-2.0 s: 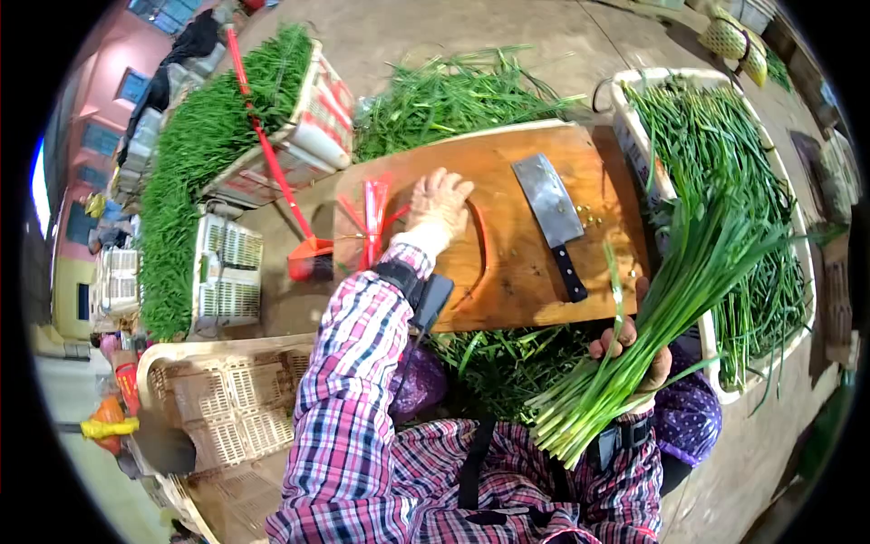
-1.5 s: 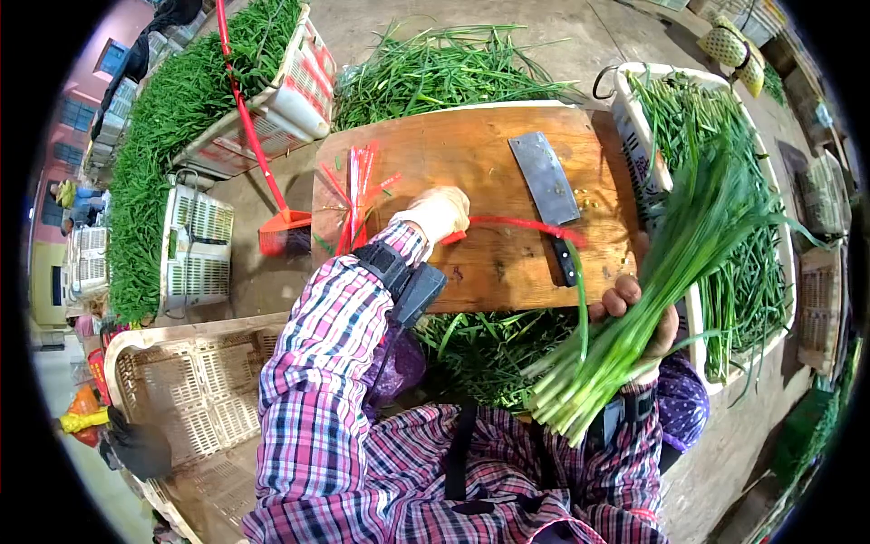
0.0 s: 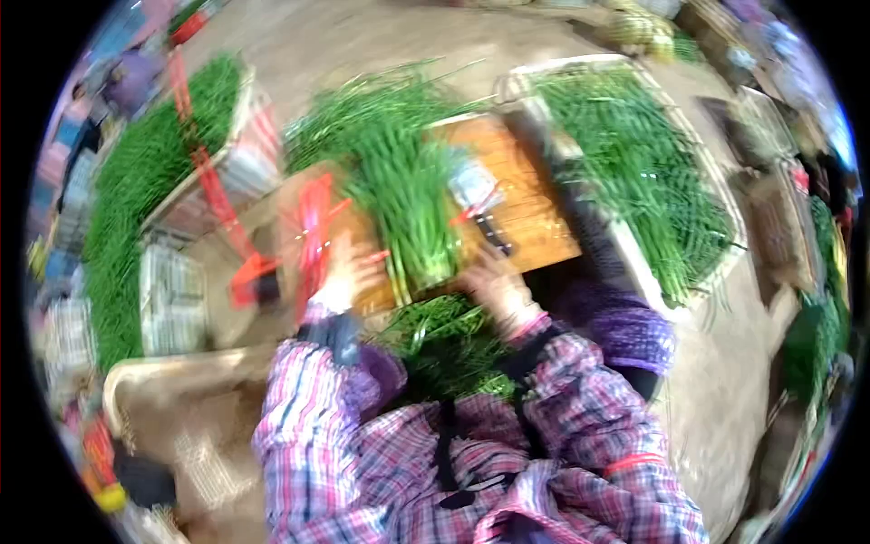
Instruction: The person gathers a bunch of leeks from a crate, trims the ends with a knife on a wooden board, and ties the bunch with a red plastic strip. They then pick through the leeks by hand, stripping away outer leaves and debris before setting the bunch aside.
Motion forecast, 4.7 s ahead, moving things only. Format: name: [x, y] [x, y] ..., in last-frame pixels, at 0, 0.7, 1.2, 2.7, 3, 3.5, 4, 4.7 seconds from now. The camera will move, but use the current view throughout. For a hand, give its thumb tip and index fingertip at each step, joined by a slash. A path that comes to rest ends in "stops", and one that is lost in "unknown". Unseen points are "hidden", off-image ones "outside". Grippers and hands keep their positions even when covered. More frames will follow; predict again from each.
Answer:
single leek: hidden hidden hidden hidden hidden hidden [771, 191] [609, 231]
left hand: [344, 228]/[368, 243] [338, 258]/[347, 254] [381, 253]/[385, 257] [474, 185]/[469, 228] [680, 220]/[693, 235] [679, 234]/[691, 243] [695, 225]/[715, 257] [640, 245]/[642, 251]
right hand: [469, 264]/[477, 237] [816, 409]/[819, 393] [793, 408]/[809, 374] [665, 373]/[662, 366] [730, 308]/[731, 295] [697, 214]/[705, 220] [775, 177]/[779, 168] [667, 251]/[684, 228]

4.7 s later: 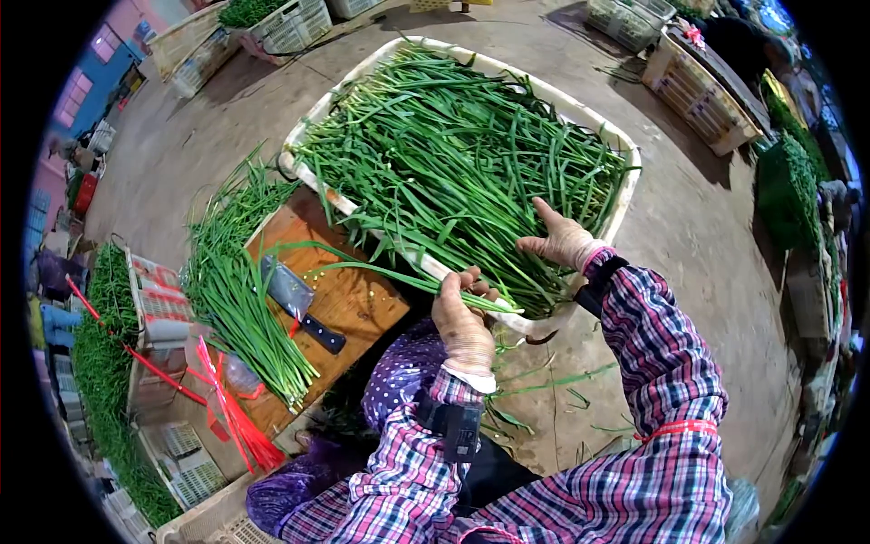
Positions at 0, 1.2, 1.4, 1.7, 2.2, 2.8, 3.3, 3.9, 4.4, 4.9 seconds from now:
bunch of leafy leeks: [489, 238] [454, 234] [453, 237] [453, 233] [469, 230] [437, 233] [419, 251] [431, 263] [361, 273] [320, 292]
single leek: [408, 279] [403, 287] [401, 289] [407, 283] [424, 284] [432, 284] hidden hidden hidden hidden
left hand: [454, 272]/[468, 273] [432, 278]/[447, 277] [430, 279]/[445, 279] [439, 274]/[451, 276] [461, 280]/[474, 280] [462, 255]/[488, 244] [451, 279]/[469, 250] [420, 268]/[468, 234] [345, 262]/[401, 212] [338, 345]/[387, 334]
right hand: [518, 241]/[539, 193] [500, 283]/[490, 226] [498, 287]/[489, 225] [497, 282]/[490, 227] [505, 245]/[490, 205] [497, 270]/[482, 209] [461, 336]/[457, 246] [493, 272]/[493, 225] [514, 292]/[491, 254] [413, 384]/[393, 292]

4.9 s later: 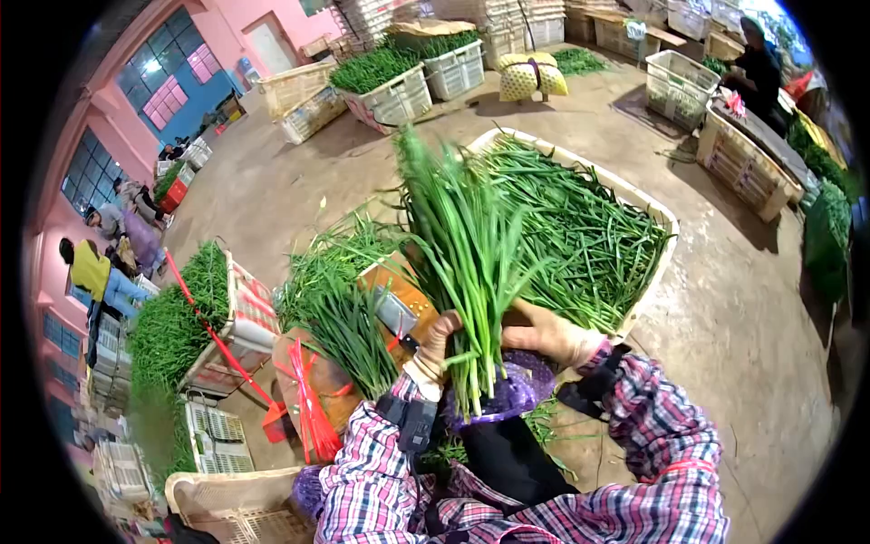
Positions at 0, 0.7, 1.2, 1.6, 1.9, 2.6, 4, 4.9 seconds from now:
bunch of leafy leeks: [465, 265] [378, 309] [351, 252] [397, 268] [381, 271] [321, 428] [272, 459] [288, 472]
left hand: [460, 309]/[488, 314] [380, 369]/[396, 355] [373, 284]/[362, 254] [406, 295]/[410, 287] [405, 307]/[396, 283] [301, 448]/[312, 410] [203, 460]/[208, 457] [206, 456]/[216, 455]
right hand: [504, 332]/[494, 293] [376, 348]/[376, 313] [351, 277]/[353, 232] [403, 281]/[401, 261] [390, 294]/[391, 281] [362, 433]/[359, 413] [416, 449]/[413, 453] [390, 454]/[383, 446]

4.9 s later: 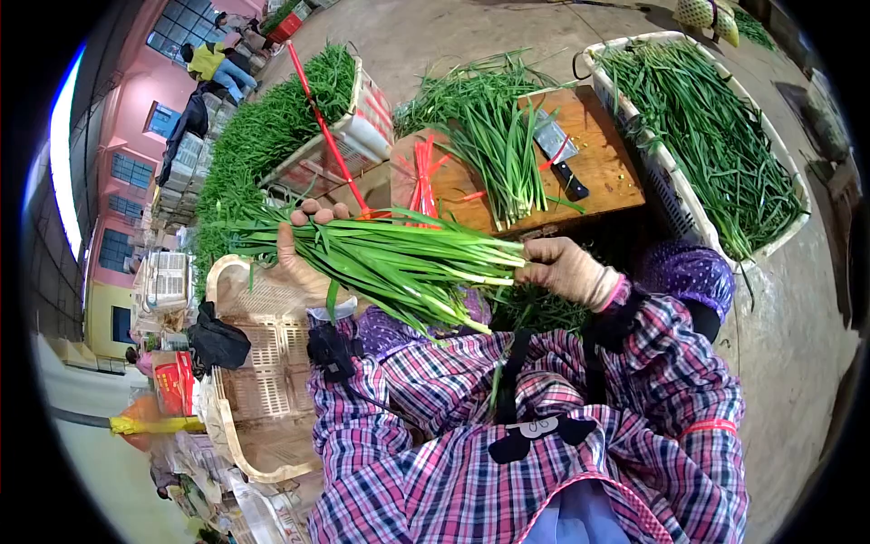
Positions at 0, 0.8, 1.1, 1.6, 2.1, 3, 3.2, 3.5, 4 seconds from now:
bunch of leafy leeks: [387, 261] [373, 285] [377, 280] [365, 253] [380, 248] [374, 245] [370, 244] [383, 245] [420, 240]
left hand: [284, 222]/[300, 220] [262, 229]/[277, 228] [265, 235]/[289, 231] [269, 249]/[287, 228] [279, 236]/[299, 216] [269, 244]/[291, 221] [269, 248]/[289, 227] [283, 251]/[304, 231] [327, 237]/[351, 219]
right hand: [516, 275]/[509, 264] [517, 296]/[504, 287] [542, 295]/[511, 237] [537, 303]/[538, 301] [449, 278]/[446, 254] [488, 293]/[467, 269] [544, 305]/[531, 294] [499, 279]/[488, 238] [514, 274]/[514, 275]

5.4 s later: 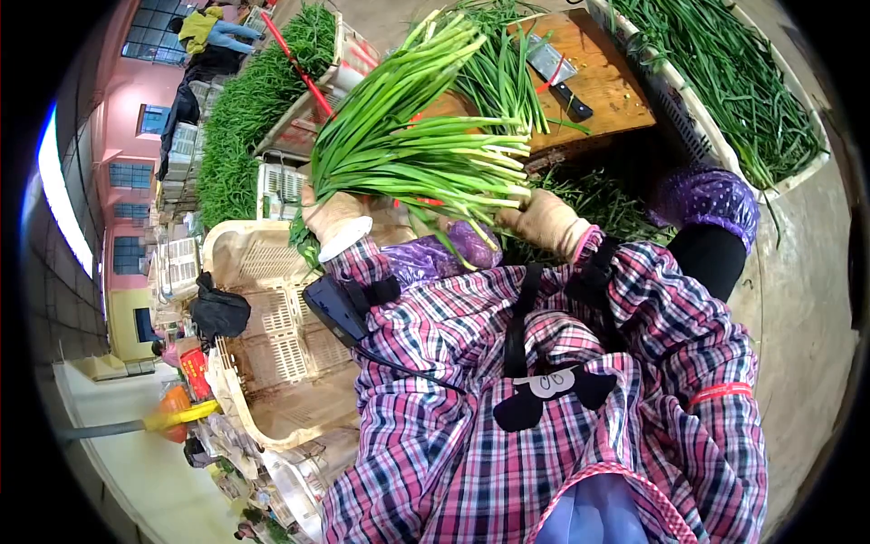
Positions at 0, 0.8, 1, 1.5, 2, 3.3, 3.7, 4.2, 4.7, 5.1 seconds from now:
bunch of leafy leeks: [401, 136] [400, 119] [403, 118] [421, 125] [415, 120] [400, 125] [396, 122] [399, 135] [400, 144] [400, 143]
left hand: [316, 155]/[339, 130] [284, 165]/[304, 137] [290, 161]/[309, 131] [311, 134]/[332, 111] [306, 128]/[325, 105] [291, 141]/[307, 118] [289, 143]/[309, 122] [295, 159]/[314, 142] [301, 171]/[319, 153] [304, 170]/[324, 156]
right hand: [500, 214]/[502, 208] [486, 189]/[481, 191] [489, 186]/[485, 192] [518, 189]/[519, 197] [536, 195]/[538, 198] [503, 190]/[497, 192] [508, 213]/[499, 180] [476, 173]/[469, 181] [474, 191]/[466, 168] [471, 194]/[464, 171]

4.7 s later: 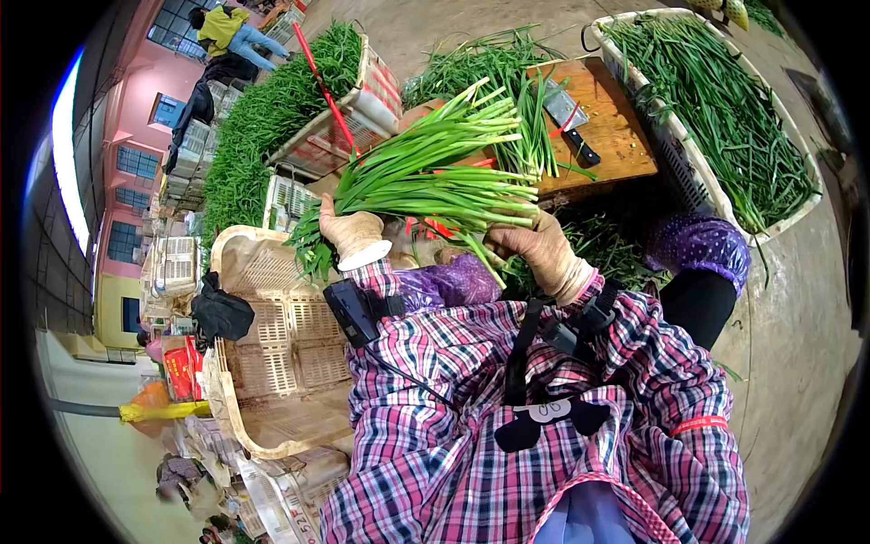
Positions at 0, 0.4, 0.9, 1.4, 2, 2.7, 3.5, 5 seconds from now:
bunch of leafy leeks: [419, 174] [420, 173] [404, 179] [418, 179] [398, 186] [398, 188] [410, 180] [404, 190]
left hand: [322, 187]/[340, 172] [325, 187]/[344, 176] [306, 196]/[326, 180] [309, 190]/[328, 178] [301, 179]/[313, 174] [298, 178]/[312, 170] [300, 180]/[316, 166] [303, 195]/[320, 187]
right hand: [492, 225]/[485, 204] [488, 228]/[483, 207] [575, 261]/[569, 257] [499, 212]/[498, 197] [520, 241]/[519, 206] [570, 265]/[570, 257] [488, 265]/[494, 270] [497, 270]/[480, 234]

